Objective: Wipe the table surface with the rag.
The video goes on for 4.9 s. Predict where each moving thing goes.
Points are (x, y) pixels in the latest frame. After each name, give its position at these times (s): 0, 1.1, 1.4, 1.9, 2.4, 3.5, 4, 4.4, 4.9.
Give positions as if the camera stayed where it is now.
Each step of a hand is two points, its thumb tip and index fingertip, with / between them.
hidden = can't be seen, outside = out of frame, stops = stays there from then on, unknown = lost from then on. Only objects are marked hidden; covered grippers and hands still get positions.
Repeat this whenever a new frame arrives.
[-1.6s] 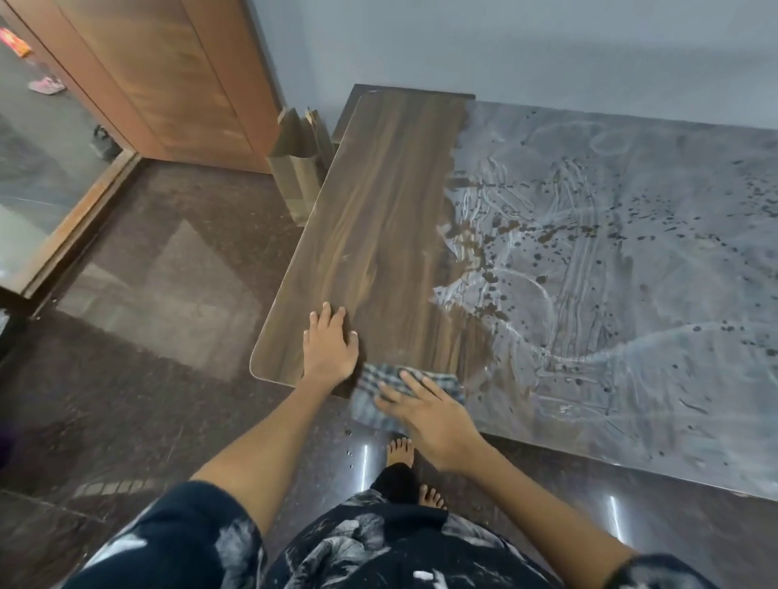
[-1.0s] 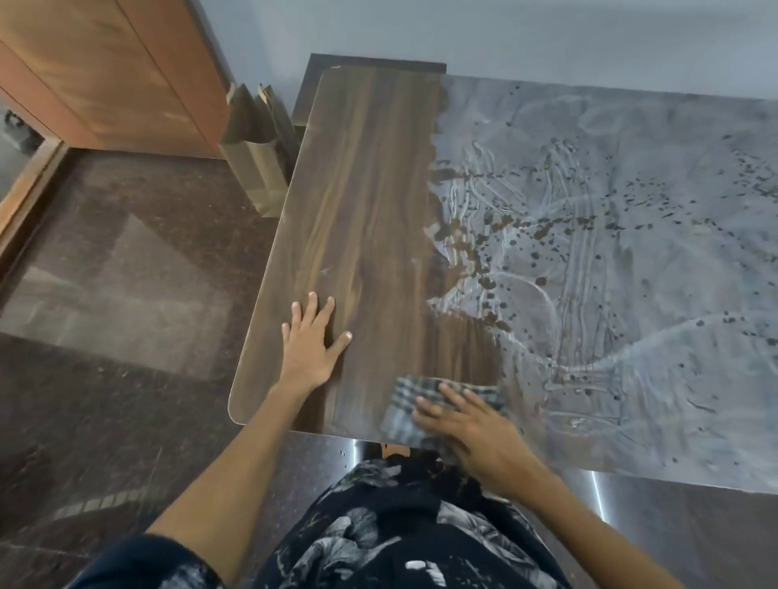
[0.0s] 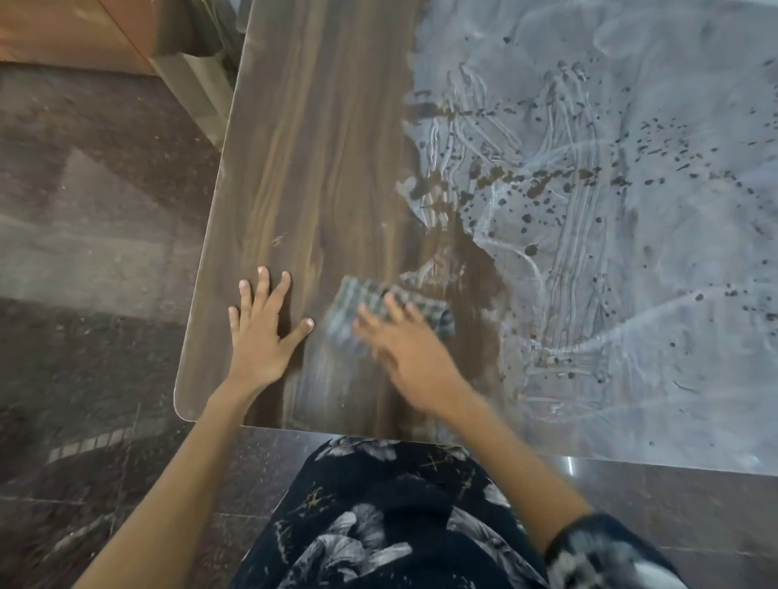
gray checkered rag: (383, 313) (434, 323) (441, 262) (438, 306) (409, 384) (461, 381) (450, 324) (439, 260) (394, 202)
left hand: (309, 314)/(282, 270) (352, 287)/(325, 246) (354, 288)/(325, 247) (348, 316)/(327, 276) (333, 353)/(332, 308) (336, 409)/(330, 362) (390, 353)/(378, 308) (393, 281)/(384, 241) (356, 173)/(347, 143)
right hand: (383, 338)/(352, 308) (460, 358)/(409, 318) (456, 292)/(419, 243) (457, 330)/(405, 291) (428, 410)/(375, 379) (460, 401)/(444, 363) (460, 334)/(438, 300) (439, 295)/(423, 265) (387, 214)/(397, 183)

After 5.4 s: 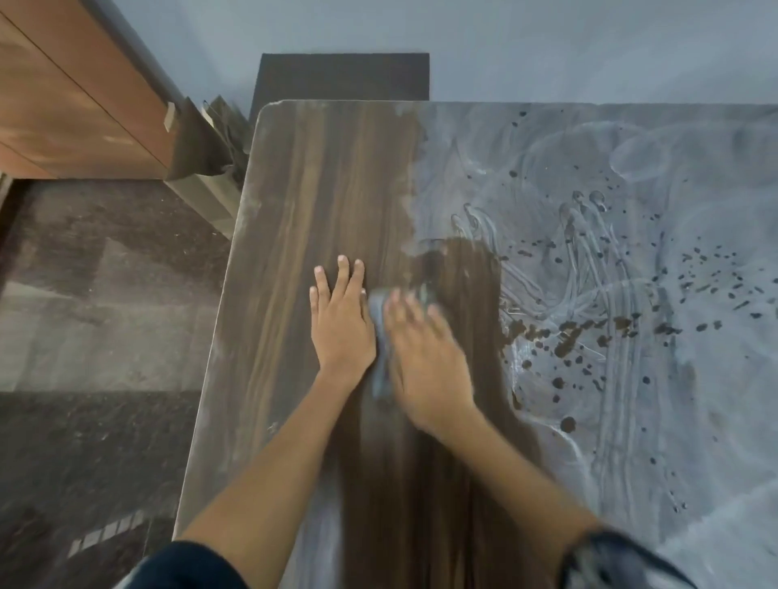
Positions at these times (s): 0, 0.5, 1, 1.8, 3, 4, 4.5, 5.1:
gray checkered rag: (395, 332) (396, 328) (402, 259) (413, 285) (443, 176) (406, 121) (428, 114) (496, 144)
left hand: (358, 289)/(354, 259) (357, 285)/(356, 255) (358, 280)/(349, 252) (366, 277)/(348, 251) (479, 194)/(468, 159) (437, 133)/(423, 105) (458, 127)/(452, 103) (506, 167)/(517, 140)
right hand: (396, 345)/(397, 298) (397, 342)/(393, 297) (403, 267)/(405, 226) (412, 301)/(408, 267) (497, 253)/(494, 228) (481, 263)/(486, 236) stops

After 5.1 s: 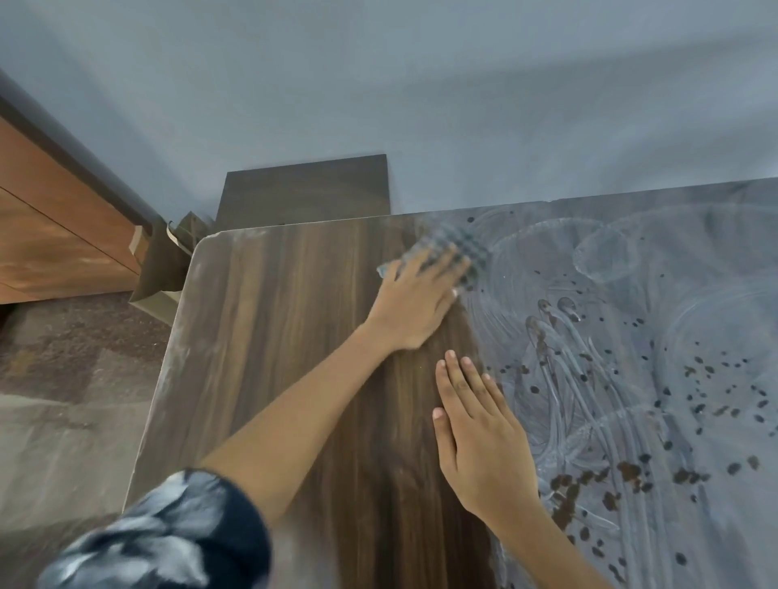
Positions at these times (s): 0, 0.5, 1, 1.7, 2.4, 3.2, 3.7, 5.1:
gray checkered rag: (442, 260) (464, 256) (429, 228) (483, 252) (468, 339) (435, 322) (417, 363) outside
left hand: (456, 284)/(466, 252) (482, 283)/(489, 253) (457, 240)/(453, 215) (495, 275)/(502, 244) (478, 371)/(482, 331) (469, 350)/(465, 309) (450, 395)/(444, 353) outside
right hand: (440, 406)/(445, 366) (441, 406)/(444, 367) (443, 406)/(444, 367) (444, 409)/(437, 381) (491, 522)/(469, 488) outside outside outside/(612, 552)

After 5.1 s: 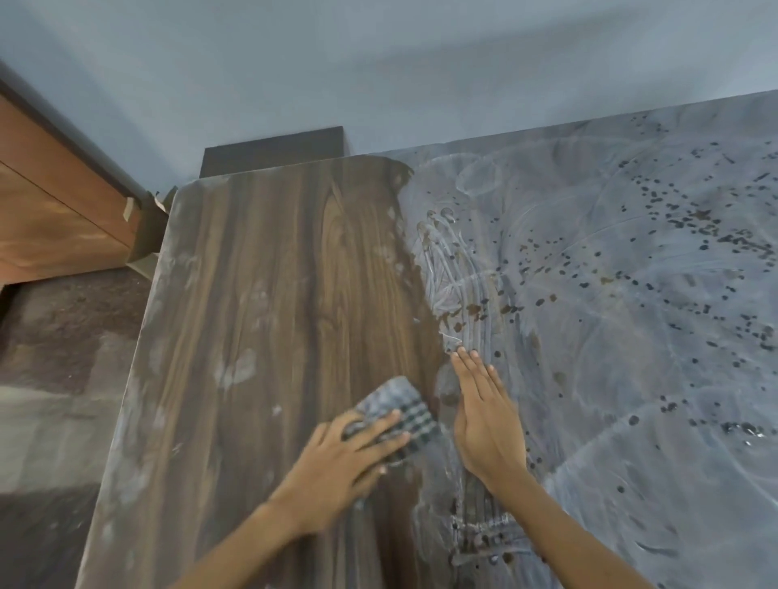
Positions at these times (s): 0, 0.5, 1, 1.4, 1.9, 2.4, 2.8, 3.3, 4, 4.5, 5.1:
gray checkered rag: (391, 423) (430, 318) (414, 309) (323, 311) (323, 370) (318, 399) (357, 552) outside (195, 550) (222, 540) (335, 503)
left hand: (386, 464)/(408, 431) (442, 342)/(452, 313) (423, 334)/(429, 303) (347, 323)/(332, 303) (353, 386)/(332, 357) (346, 415)/(329, 383) outside/(375, 533) outside/(382, 571) (222, 563)/(207, 522) (255, 550)/(237, 511) (365, 524)/(349, 477)
right hand: (466, 397)/(458, 357) (470, 400)/(462, 360) (482, 397)/(470, 353) (477, 396)/(465, 353) (464, 389)/(462, 352) (472, 392)/(465, 347) (476, 391)/(463, 350) (476, 432)/(466, 391) (475, 439)/(468, 398) stops

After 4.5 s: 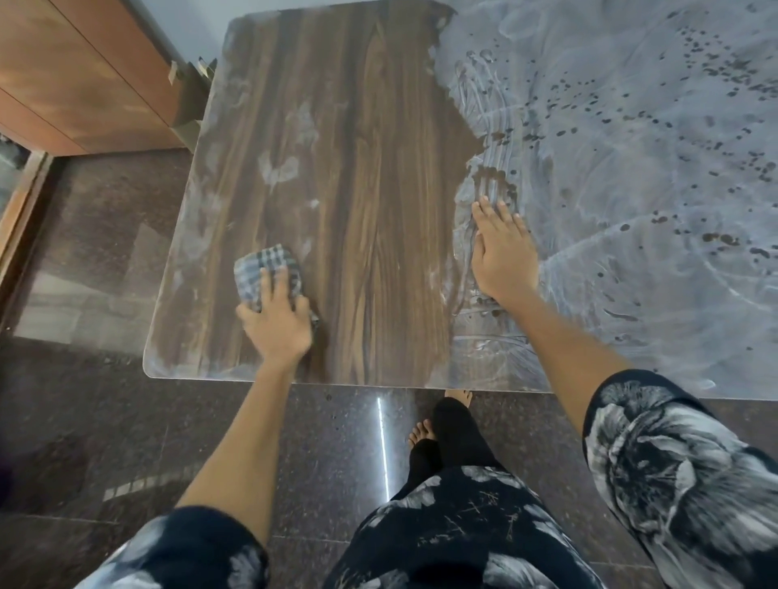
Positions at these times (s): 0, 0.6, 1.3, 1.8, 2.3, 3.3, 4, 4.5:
gray checkered rag: (269, 281) (359, 263) (405, 195) (427, 163) (443, 142) (445, 89) (432, 75) (420, 51)
left hand: (293, 292)/(280, 266) (382, 279)/(372, 250) (437, 222)/(425, 187) (448, 186)/(439, 155) (461, 165)/(451, 135) (451, 110)/(458, 81) (444, 92)/(440, 69) (435, 67)/(428, 46)
right hand: (482, 231)/(480, 201) (483, 230)/(480, 202) (520, 190)/(506, 182) (520, 175)/(511, 155) (518, 166)/(513, 155) (526, 123)/(523, 109) (502, 122)/(512, 105) (505, 108)/(503, 86)

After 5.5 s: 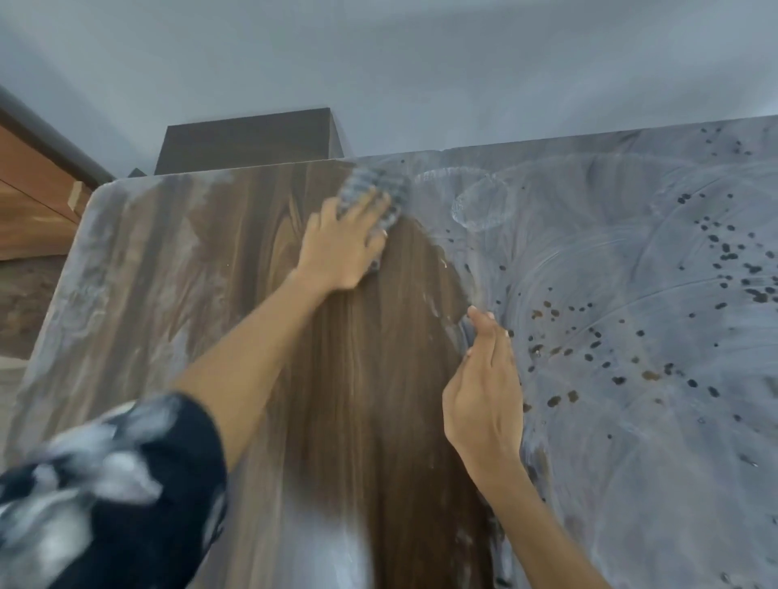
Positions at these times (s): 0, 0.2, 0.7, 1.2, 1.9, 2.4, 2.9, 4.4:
gray checkered rag: (371, 203) (380, 185) (359, 176) (364, 177) (441, 187) (415, 217) (405, 206) (403, 378)
left hand: (382, 227)/(385, 191) (404, 203)/(399, 170) (381, 170)/(350, 143) (390, 180)/(375, 147) (471, 197)/(464, 164) (447, 234)/(436, 201) (439, 212)/(424, 173) (422, 398)/(417, 347)
right hand: (475, 359)/(474, 314) (471, 359)/(473, 313) (476, 355)/(473, 314) (474, 354)/(472, 317) (480, 347)/(474, 316) (482, 355)/(480, 315) (493, 353)/(492, 316) (541, 355)/(521, 338)

